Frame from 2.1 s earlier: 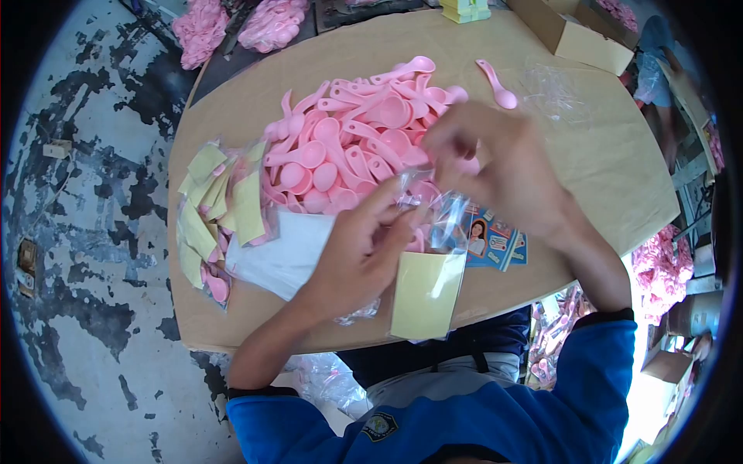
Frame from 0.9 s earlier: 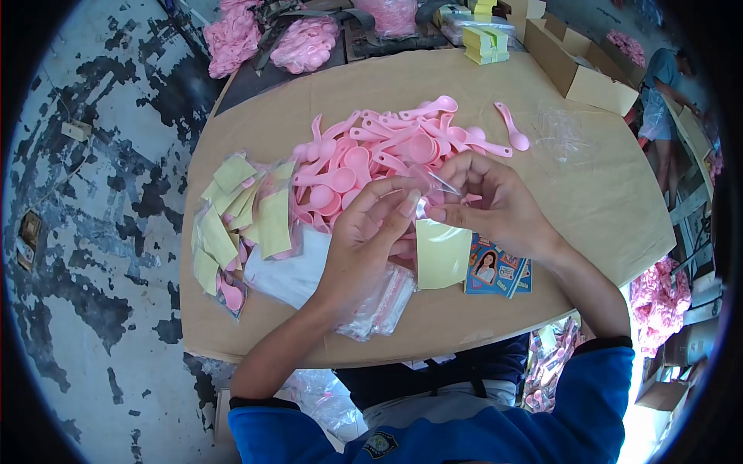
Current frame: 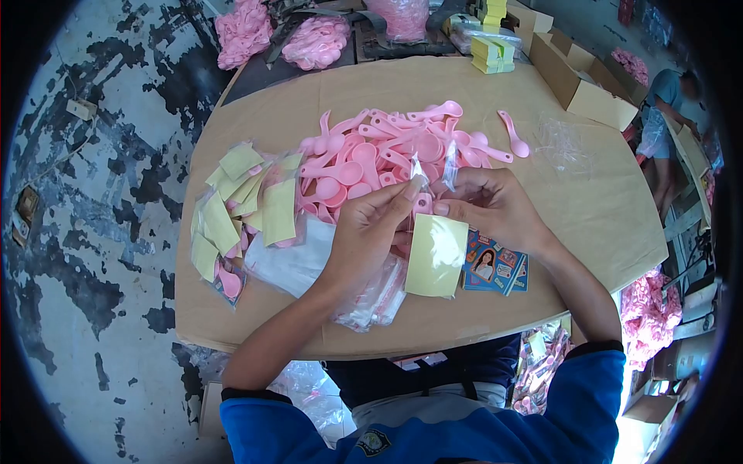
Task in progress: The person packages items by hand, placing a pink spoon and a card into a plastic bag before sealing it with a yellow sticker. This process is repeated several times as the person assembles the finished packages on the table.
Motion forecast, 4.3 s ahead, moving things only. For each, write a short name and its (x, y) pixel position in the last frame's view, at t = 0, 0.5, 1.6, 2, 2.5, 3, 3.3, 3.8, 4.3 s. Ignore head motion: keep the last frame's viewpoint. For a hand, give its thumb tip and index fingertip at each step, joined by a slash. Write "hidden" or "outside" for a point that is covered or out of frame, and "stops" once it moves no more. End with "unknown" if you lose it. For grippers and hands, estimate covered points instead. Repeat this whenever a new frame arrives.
clear bag packed with card and spoon: (438, 241) (441, 234) (411, 255) (231, 220) (235, 226) stops
clear plastic bag: hidden hidden hidden hidden (365, 231) (369, 203) (333, 184) (328, 191) (331, 183)
blue printed card with yellow back: (490, 264) (490, 264) (490, 264) (490, 264) (490, 264) (485, 262) (473, 247) (453, 170) (442, 192)
left hand: (411, 186)/(427, 184) (403, 186)/(417, 171) (403, 224)/(402, 200) (247, 176)/(240, 144) (274, 183)/(255, 149) (383, 175)/(406, 170) (373, 175)/(375, 156) (366, 175)/(369, 167) (373, 173)/(370, 153)
right hand: (441, 208)/(430, 194) (451, 195)/(436, 181) (483, 211)/(458, 200) (370, 246)/(365, 216) (405, 215)/(405, 211) (482, 243)/(483, 225) (496, 243)/(503, 226) (470, 177)/(466, 174) (453, 193)/(447, 187)

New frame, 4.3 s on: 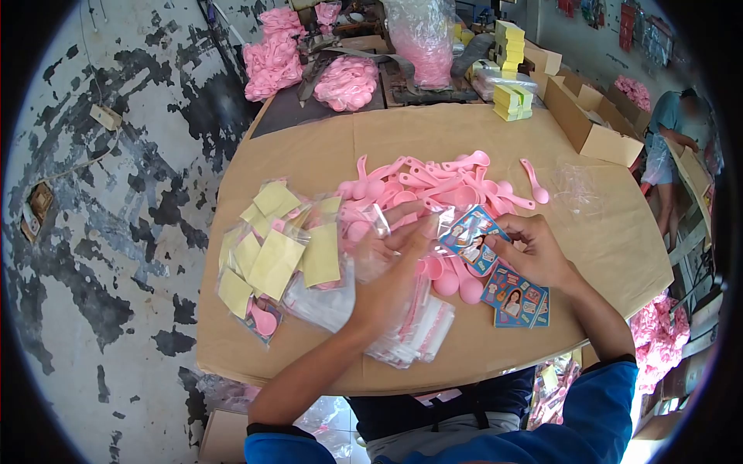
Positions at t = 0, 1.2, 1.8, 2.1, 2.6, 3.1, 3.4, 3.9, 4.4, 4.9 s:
clear plastic bag: (389, 232) (460, 274) (429, 291) (419, 259) (403, 247) (389, 238) (386, 241) (378, 247) stops
blue printed card with yellow back: (475, 239) (439, 277) (403, 290) (386, 261) (374, 250) (363, 243) (362, 245) (351, 253) (346, 245) (350, 250)
pink plastic spoon: (535, 183) (535, 183) (535, 183) (535, 183) (525, 157) (481, 211) (480, 211) (479, 213) (506, 195) (489, 208)
left hand: (431, 225)/(424, 205) (477, 264)/(483, 238) (487, 314)/(476, 281) (468, 275)/(450, 230) (457, 262)/(434, 211) (441, 249)/(418, 196) (442, 241)/(419, 207) (449, 247)/(420, 195) (437, 240)/(409, 186) (445, 246)/(416, 188)
right hand: (490, 241)/(484, 235) (480, 283)/(463, 274) (481, 280)/(465, 277) (496, 251)/(479, 246) (524, 160)/(531, 158) (524, 191)/(509, 204) (530, 193)/(514, 208) (530, 192)/(517, 207) (552, 173)/(538, 191) (537, 184)/(524, 200)

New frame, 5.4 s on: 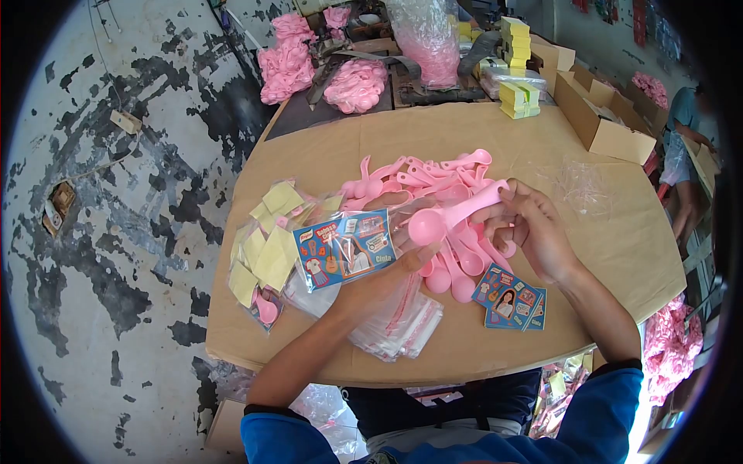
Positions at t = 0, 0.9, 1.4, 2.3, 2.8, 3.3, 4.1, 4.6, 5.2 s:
clear plastic bag: (362, 244) (402, 262) (426, 235) (548, 206) (514, 221) (491, 221) (463, 269) (463, 243) (461, 225)
blue printed card with yellow back: (344, 248) (391, 273) (398, 236) (526, 218) (491, 244) (469, 238) (458, 283) (443, 281) (455, 249)
pink plastic spoon: (455, 215) (461, 248) (490, 229) (603, 190) (552, 201) (515, 213) (475, 240) (456, 236) (466, 219)
left hand: (431, 250)/(406, 195) (455, 276)/(439, 223) (433, 247)/(414, 190) (407, 213)/(406, 181) (505, 253)/(506, 222) (494, 245)/(495, 216) (493, 278)/(512, 249) (478, 277)/(504, 242) (448, 177)/(471, 166)
right hand: (507, 185)/(492, 200) (469, 250)/(468, 244) (505, 223)/(500, 218) (603, 170)/(599, 173) (558, 176)/(552, 164) (537, 201)/(535, 203) (450, 213)/(432, 159) (485, 180)/(466, 155) (488, 148)/(481, 129)

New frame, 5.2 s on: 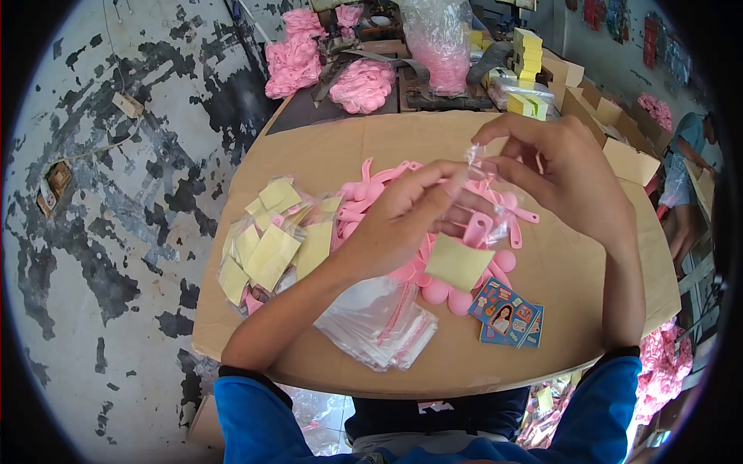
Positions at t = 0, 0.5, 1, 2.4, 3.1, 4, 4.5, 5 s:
clear plastic bag: (467, 238) (453, 240) (447, 236) (478, 265) (481, 260) (482, 266) stops
blue printed card with yellow back: (459, 262) (445, 264) (442, 255) (475, 280) (479, 270) (479, 277) (477, 275) (473, 278)
left hand: (457, 186)/(481, 176) (448, 183)/(455, 154) (447, 189)/(463, 163) (482, 227)/(491, 216) (473, 224)/(483, 222) (479, 231)/(486, 223) (466, 227)/(475, 233) (454, 233)/(462, 243)
right hand: (501, 159)/(495, 139) (475, 173)/(477, 153) (484, 154)/(500, 147) (502, 236)/(491, 223) (513, 227)/(498, 215) (513, 231)/(501, 221) (525, 236)/(503, 227) (523, 236)/(505, 231)

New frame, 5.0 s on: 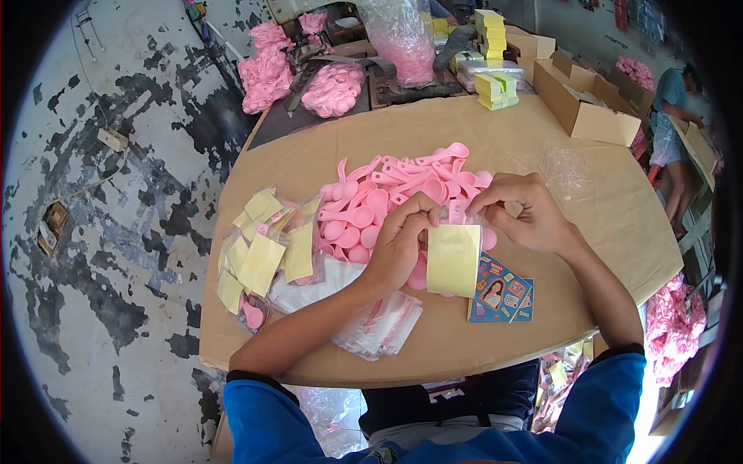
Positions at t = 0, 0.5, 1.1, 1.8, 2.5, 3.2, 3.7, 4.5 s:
clear plastic bag: (454, 249) (457, 250) (470, 254) (331, 226) (258, 233) stops
blue printed card with yellow back: (453, 260) (457, 259) (468, 263) (334, 235) (252, 233) stops
pink plastic spoon: (457, 217) (458, 218) (475, 221) (370, 225) (278, 230) stops
clear plastic bag: hidden hidden hidden hidden (347, 272) (389, 261) (359, 203) (361, 219)
blue printed card with yellow back: (499, 289) (499, 289) (499, 289) (499, 289) (499, 289) (499, 289) (490, 263) (444, 224)
left hand: (423, 218)/(431, 225) (448, 221)/(433, 227) (471, 255)/(450, 234) (91, 188)/(78, 158) (316, 292)/(319, 270) (375, 244)/(410, 233) (378, 195)/(386, 191) (394, 209)/(399, 199)
right hand: (493, 211)/(472, 208) (494, 212)/(472, 208) (474, 235)/(467, 212) (295, 214)/(300, 198) (360, 277)/(371, 270) (411, 237)/(408, 241) (493, 271)/(493, 256) (450, 235)/(446, 229)

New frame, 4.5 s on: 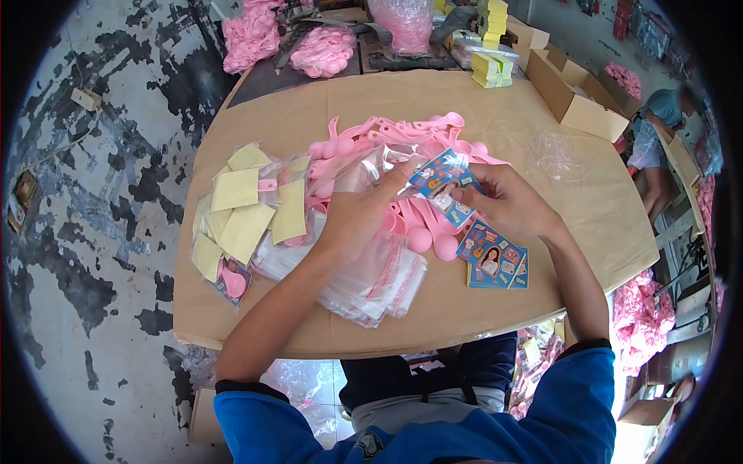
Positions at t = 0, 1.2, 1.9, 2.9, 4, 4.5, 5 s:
clear plastic bag: (369, 172) (427, 178) (383, 164) (507, 174) (456, 262) (447, 273) (452, 262)
blue printed card with yellow back: (447, 187) (420, 172) (362, 163) (493, 182) (454, 283) (441, 294) (448, 277)
pink plastic spoon: (490, 159) (490, 159) (493, 157) (498, 180) (465, 238) (460, 252) (468, 241)
left hand: (409, 162)/(410, 154) (407, 151)/(412, 125) (403, 167)/(393, 131) (400, 151)/(384, 123) (452, 222)/(453, 192) (445, 235)/(446, 202) (452, 206)/(463, 207)
right hand: (457, 196)/(450, 191) (446, 188)/(439, 190) (502, 165)/(502, 161) (546, 132)/(553, 139) (463, 202)/(463, 186) (467, 205)/(479, 193) (531, 152)/(526, 148)

